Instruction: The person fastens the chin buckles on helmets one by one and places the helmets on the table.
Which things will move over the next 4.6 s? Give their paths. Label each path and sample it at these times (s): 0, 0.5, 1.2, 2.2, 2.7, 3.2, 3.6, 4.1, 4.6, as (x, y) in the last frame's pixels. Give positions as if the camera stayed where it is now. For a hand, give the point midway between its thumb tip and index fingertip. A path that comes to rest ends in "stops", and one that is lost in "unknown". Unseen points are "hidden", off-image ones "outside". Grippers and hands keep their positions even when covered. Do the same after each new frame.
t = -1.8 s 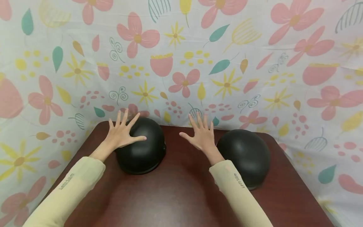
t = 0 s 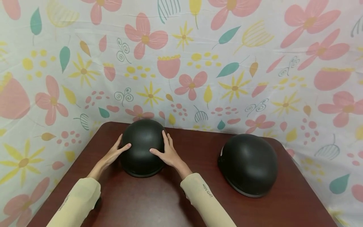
black helmet: (143, 148) (144, 147) (148, 142) (156, 140) (159, 140) (160, 139) (161, 139) (159, 142) (159, 144)
left hand: (131, 138) (132, 136) (139, 130) (156, 125) (156, 127) (151, 129) (154, 128) (160, 126) (162, 128)
right hand: (163, 139) (166, 139) (174, 140) (170, 121) unknown

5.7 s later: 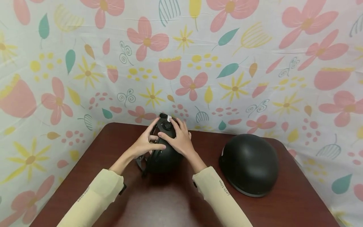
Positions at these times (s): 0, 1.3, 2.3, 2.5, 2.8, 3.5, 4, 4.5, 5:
black helmet: (161, 145) (159, 139) (158, 138) (159, 137) (160, 139) (164, 143) (163, 143) (163, 142) (165, 139)
left hand: (167, 131) (170, 146) (178, 156) (179, 159) (179, 162) (170, 153) (143, 132) (135, 134) (145, 144)
right hand: (170, 125) (179, 130) (185, 140) (186, 140) (189, 142) (196, 140) (192, 135) (170, 134) (151, 153)

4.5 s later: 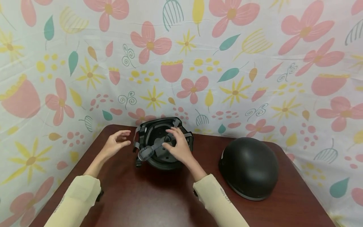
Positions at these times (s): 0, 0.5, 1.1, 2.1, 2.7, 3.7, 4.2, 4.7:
left hand: (136, 137) (145, 146) (139, 146) (134, 139) (135, 136) (143, 131) (150, 131) (161, 140)
right hand: (171, 137) (151, 156) (153, 155) (156, 150) (158, 148) (167, 150) (163, 149) (168, 147)

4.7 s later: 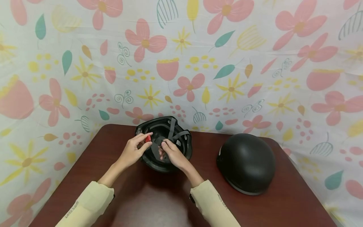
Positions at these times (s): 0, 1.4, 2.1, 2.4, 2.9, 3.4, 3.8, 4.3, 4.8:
left hand: (158, 138) (167, 151) (166, 149) (164, 149) (159, 152) (161, 160) (154, 154) (147, 147) (148, 145)
right hand: (166, 145) (167, 153) (166, 151) (166, 148) (172, 143) (177, 140) (189, 135) (191, 137) (192, 140)

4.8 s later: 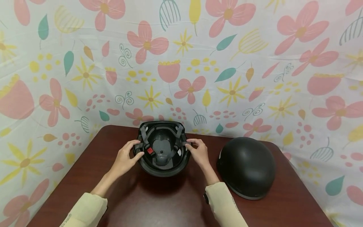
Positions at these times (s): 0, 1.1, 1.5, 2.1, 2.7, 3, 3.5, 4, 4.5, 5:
black helmet: (163, 149) (157, 146) (159, 148) (159, 149) (159, 148) (159, 148) (160, 148) (158, 148) (151, 140) (156, 141)
left hand: (147, 147) (147, 140) (151, 144) (150, 144) (150, 142) (152, 143) (156, 143) (156, 143) (151, 134) (155, 133)
right hand: (192, 142) (184, 153) (183, 157) (182, 157) (184, 146) (174, 134) (159, 130) (160, 129) (168, 130) (177, 131)

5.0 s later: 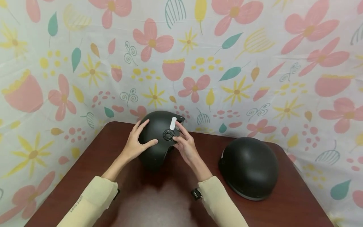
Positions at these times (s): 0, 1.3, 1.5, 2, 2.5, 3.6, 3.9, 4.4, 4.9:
black helmet: (159, 138) (161, 139) (160, 139) (161, 141) (165, 143) (168, 147) (168, 149) (164, 150) (163, 149)
right hand: (180, 129) (186, 129) (179, 127) (176, 131) (185, 135) (192, 137) (191, 136) (187, 136) (187, 136)

